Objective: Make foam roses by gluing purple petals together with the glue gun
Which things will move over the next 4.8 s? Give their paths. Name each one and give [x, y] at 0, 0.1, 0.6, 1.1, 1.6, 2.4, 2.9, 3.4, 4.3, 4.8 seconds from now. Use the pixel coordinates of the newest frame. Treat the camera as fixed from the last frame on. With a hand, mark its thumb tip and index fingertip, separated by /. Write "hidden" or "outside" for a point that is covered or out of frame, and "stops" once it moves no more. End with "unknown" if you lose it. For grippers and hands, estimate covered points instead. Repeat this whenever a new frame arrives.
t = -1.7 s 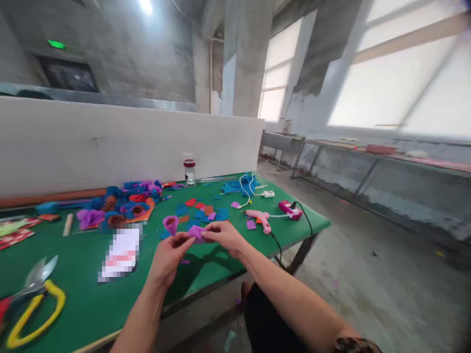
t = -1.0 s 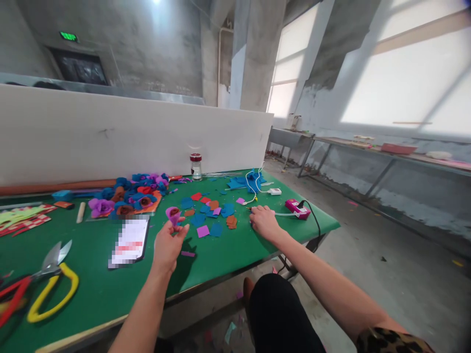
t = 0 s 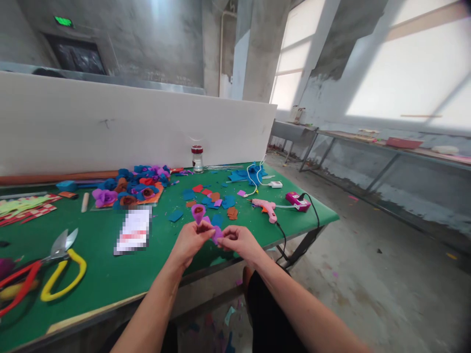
purple foam rose with brown center: [198, 212] [199, 213] [206, 212] [207, 216] [213, 218] stops
pink glue gun: [266, 207] [266, 207] [266, 206] [254, 213] [243, 223] [228, 234] stops
purple foam petal: [216, 234] [215, 235] [215, 239] [213, 244] stops
left hand: [218, 230]/[214, 233] [218, 230]/[213, 234] [217, 232]/[213, 237] [215, 237]/[211, 242] [210, 239]/[208, 243] stops
right hand: [217, 237]/[220, 238] [233, 227]/[234, 230] [268, 212]/[271, 215] [259, 218]/[258, 222] [253, 228]/[249, 231] [237, 246]/[237, 245] [236, 245]/[237, 245] [235, 245]/[236, 246] [236, 244]/[238, 246] [238, 243]/[239, 243]

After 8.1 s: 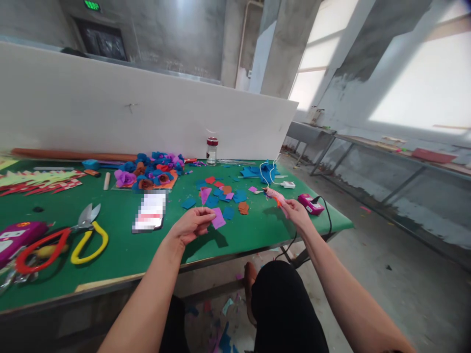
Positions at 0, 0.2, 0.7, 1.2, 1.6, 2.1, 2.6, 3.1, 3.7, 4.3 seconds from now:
purple foam rose with brown center: [205, 194] [202, 192] [206, 193] [207, 189] [213, 188] [223, 204] [220, 192] [227, 195] [228, 196] [229, 199]
pink glue gun: [278, 199] [270, 202] stops
purple foam petal: [218, 219] [217, 217] [217, 218] [225, 207] [229, 195] [236, 190] [234, 194] [233, 196] [232, 190] [231, 192]
left hand: [219, 215]/[213, 217] [217, 212]/[212, 215] [218, 212]/[216, 213] [211, 201]/[211, 203] [214, 202]/[212, 207] [217, 209]/[219, 209] [224, 208]/[222, 210] [229, 211]/[225, 213] [228, 212]/[226, 212] [224, 212]/[225, 211]
right hand: [278, 200]/[279, 205] [276, 203]/[276, 205] [219, 210]/[217, 213] [227, 204]/[224, 210] [231, 193]/[226, 198] [240, 190]/[234, 195] [238, 194]/[241, 205] [236, 194]/[232, 204] [235, 194]/[228, 201] [235, 194]/[227, 200]

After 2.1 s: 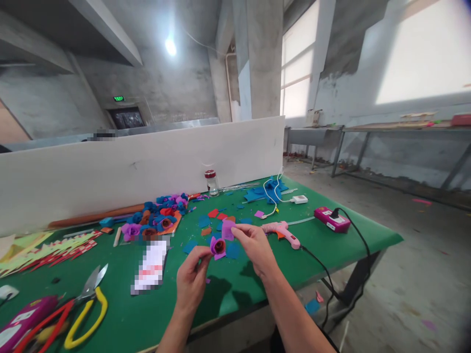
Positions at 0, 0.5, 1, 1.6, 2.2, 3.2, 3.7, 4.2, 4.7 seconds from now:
purple foam rose with brown center: [218, 247] [213, 234] [220, 236] [222, 236] [221, 242] [221, 238] [221, 238] [217, 236] [210, 234]
left hand: [212, 255]/[215, 255] [219, 254]/[219, 255] [225, 256]/[223, 257] [225, 256]/[225, 256] [219, 258]/[221, 256] [223, 256]/[224, 254] [223, 256]/[224, 255] [219, 255]/[220, 254] [215, 253]/[216, 252]
right hand: [231, 228]/[227, 236] [233, 233]/[238, 246] [229, 233]/[227, 247] [228, 234]/[222, 244] [224, 237]/[219, 244] [226, 235]/[218, 241] [224, 236]/[217, 241] [227, 233]/[219, 238] [209, 253]/[210, 244]

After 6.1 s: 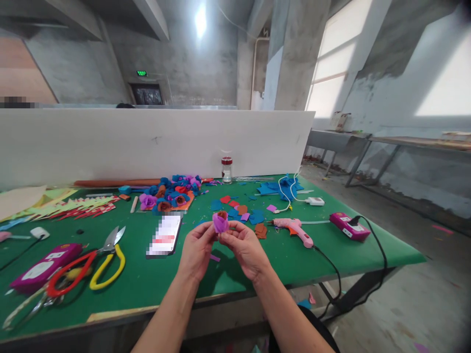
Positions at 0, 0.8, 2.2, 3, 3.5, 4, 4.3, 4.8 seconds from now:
right hand: [221, 236]/[222, 226] [223, 236]/[225, 226] [224, 235]/[228, 225] [226, 230]/[223, 224] [228, 232]/[224, 220] [220, 236]/[220, 235] [224, 232]/[225, 233] [224, 236]/[224, 240]

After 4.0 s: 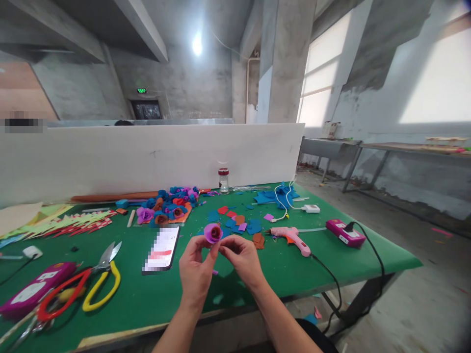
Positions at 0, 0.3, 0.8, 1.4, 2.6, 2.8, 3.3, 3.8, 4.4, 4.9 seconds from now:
purple foam rose with brown center: [213, 233] [220, 226] [215, 230] [215, 228] [207, 228] [205, 227] [208, 228] stops
pink glue gun: [291, 235] [291, 235] [291, 235] [288, 232] [245, 225] [242, 230] [240, 233] [238, 236] stops
right hand: [217, 248]/[218, 247] [220, 244]/[222, 245] [220, 248]/[221, 252] [295, 226]/[295, 227] [250, 232]/[244, 233] [246, 237]/[244, 236] [245, 247]/[241, 238] [244, 251]/[244, 250] stops

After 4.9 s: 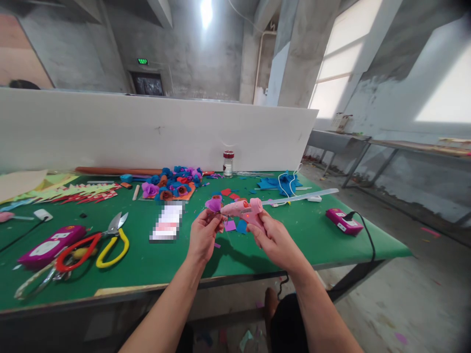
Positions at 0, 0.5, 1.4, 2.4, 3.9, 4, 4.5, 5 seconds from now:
purple foam rose with brown center: [214, 204] [214, 204] [220, 206] [223, 206] [231, 208] [231, 209] [234, 209] [224, 205]
pink glue gun: [245, 210] [244, 210] [262, 207] [292, 212] [301, 216] stops
left hand: [224, 215]/[220, 212] [223, 215]/[220, 213] [230, 215]/[225, 217] [234, 219]/[232, 216] [239, 223]/[235, 223] [240, 223]/[235, 224] [240, 224]/[235, 222] [233, 218]/[229, 218]
right hand: [249, 226]/[245, 224] [248, 226]/[246, 224] [266, 216]/[265, 216] [300, 216]/[299, 218] [233, 218]/[240, 210] [233, 219]/[241, 210] [234, 219]/[238, 211] [253, 208]/[252, 209]

